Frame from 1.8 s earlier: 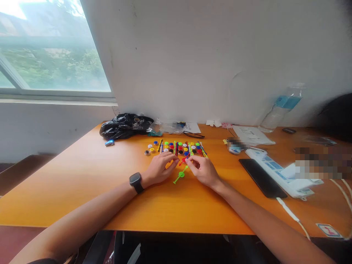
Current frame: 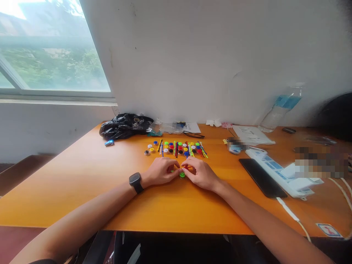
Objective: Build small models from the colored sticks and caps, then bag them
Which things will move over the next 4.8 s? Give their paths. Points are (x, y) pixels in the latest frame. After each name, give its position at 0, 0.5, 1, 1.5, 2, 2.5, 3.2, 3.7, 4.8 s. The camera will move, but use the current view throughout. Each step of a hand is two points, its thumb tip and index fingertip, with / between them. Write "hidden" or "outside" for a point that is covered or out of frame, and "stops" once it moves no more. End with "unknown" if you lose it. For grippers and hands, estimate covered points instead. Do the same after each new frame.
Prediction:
green stick-and-cap spinner: (182, 175) (183, 172) (183, 170) (181, 175) (181, 176) (180, 177) (175, 175) (176, 172) (182, 162)
red stick-and-cap spinner: (185, 166) (185, 168) (186, 168) (185, 170) (183, 171) (182, 171) (170, 164) stops
yellow stick: (159, 145) (159, 145) (159, 145) (159, 145) (161, 144) (161, 144) (158, 142) (168, 142) (172, 152)
left hand: (181, 170)/(178, 171) (162, 150)/(161, 147) (155, 150)/(158, 148) (156, 150)/(159, 150) (160, 149)/(161, 147) (158, 148)/(158, 152) (156, 144)/(156, 149) (166, 147)/(166, 150) (172, 154)/(174, 155)
right hand: (183, 169)/(182, 169) (181, 173)/(184, 170) (182, 173)/(186, 170) (181, 178)/(180, 171) (180, 181)/(179, 174) (179, 186)/(178, 174) (174, 181)/(169, 168) (181, 171)/(180, 173) (189, 160)/(187, 162)

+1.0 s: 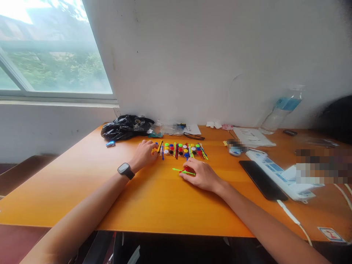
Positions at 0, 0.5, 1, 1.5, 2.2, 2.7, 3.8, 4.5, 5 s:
green stick-and-cap spinner: (183, 172) (181, 176) (181, 177) (180, 178) (175, 176) (176, 173) (182, 163) stops
red stick-and-cap spinner: (185, 169) (184, 171) (182, 172) (181, 172) (170, 165) stops
yellow stick: (161, 146) (161, 146) (161, 145) (161, 145) (158, 143) (168, 144) (172, 153) hidden hidden
left hand: (155, 152)/(158, 149) (157, 151)/(160, 151) (160, 150)/(162, 148) (158, 150)/(158, 154) (156, 145)/(157, 150) (166, 149)/(166, 151) (172, 155)/(174, 156) (179, 164)/(180, 167) (183, 173)/(182, 172)
right hand: (182, 174)/(185, 171) (181, 179)/(180, 172) (180, 182)/(179, 175) (179, 187)/(178, 175) (174, 182)/(169, 169) (181, 173)/(180, 174) (189, 162)/(187, 164) (187, 164)/(181, 156) (188, 166)/(184, 164)

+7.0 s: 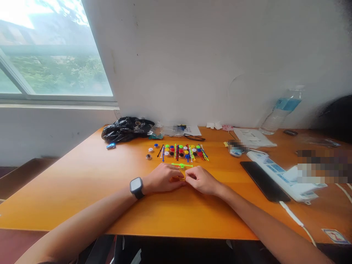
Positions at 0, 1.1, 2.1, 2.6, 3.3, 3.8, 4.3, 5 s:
left hand: (185, 182)/(179, 184) (186, 185)/(179, 187) (176, 167)/(180, 165) (162, 154)/(167, 153) (159, 153)/(160, 143) (163, 157)/(166, 152) (169, 159)/(170, 157) (182, 176)/(187, 170)
right hand: (187, 179)/(194, 182) (189, 180)/(194, 184) (197, 175)/(211, 196) (200, 162)/(203, 173) (201, 159)/(202, 171) (199, 162)/(199, 165) (187, 183)/(180, 172) (189, 173)/(185, 169)

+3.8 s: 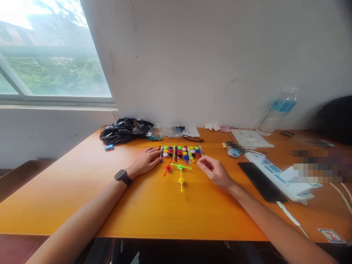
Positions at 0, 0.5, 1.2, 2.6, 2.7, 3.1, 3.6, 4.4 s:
yellow stick: (181, 181) (181, 181) (180, 174) (177, 170) stops
yellow cap: (181, 180) (181, 180) (180, 175) (177, 171) stops
left hand: (162, 158)/(164, 153) (168, 161)/(168, 158) (180, 177)/(185, 171) (154, 151)/(153, 150) (154, 152)/(153, 152) (152, 146)/(149, 146) (158, 152)/(159, 153) (159, 155)/(158, 160)
right hand: (197, 163)/(197, 166) (185, 185)/(179, 173) (187, 174)/(184, 170) (193, 168)/(190, 161) (193, 168)/(190, 160) (193, 169)/(190, 161) (193, 169)/(190, 162) (193, 171)/(189, 166)

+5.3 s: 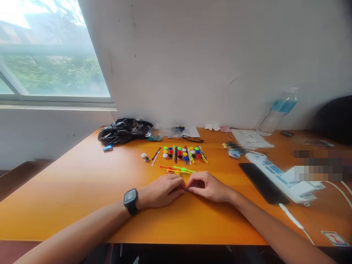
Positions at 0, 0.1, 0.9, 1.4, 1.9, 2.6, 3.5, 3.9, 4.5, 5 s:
blue stick: (186, 190) (187, 188) (188, 176) (191, 204) (191, 204) (179, 180) (182, 180) (181, 180) (182, 180) (186, 180)
left hand: (184, 190)/(184, 193) (184, 189)/(184, 190) (176, 180)/(189, 177) (186, 190)/(190, 186) (183, 187)/(188, 185) (183, 187)/(186, 179) (182, 184)/(184, 183) (181, 183)/(184, 182) (181, 183)/(183, 183) (182, 186)/(182, 187)
right hand: (189, 190)/(189, 190) (189, 187)/(190, 189) (193, 176)/(195, 178) (201, 200)/(201, 198) (196, 198)/(194, 195) (188, 178)/(187, 178) (187, 180)/(187, 181) stops

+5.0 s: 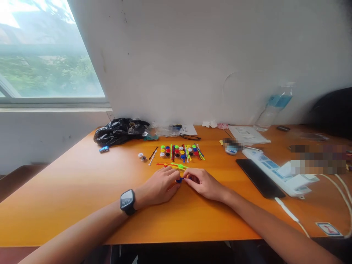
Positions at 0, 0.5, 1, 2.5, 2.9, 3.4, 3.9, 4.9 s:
left hand: (179, 184)/(179, 185) (179, 185)/(179, 187) (180, 178)/(181, 176) (152, 154)/(148, 154) (152, 153)/(143, 160) (148, 147)/(144, 156) (149, 147)/(150, 148) (149, 146)/(146, 151)
right hand: (185, 179)/(185, 182) (184, 180)/(186, 183) (186, 173)/(180, 170) (195, 158)/(194, 167) (195, 160)/(193, 168) (194, 161)/(193, 170) (193, 162)/(192, 171) (192, 164)/(192, 173)

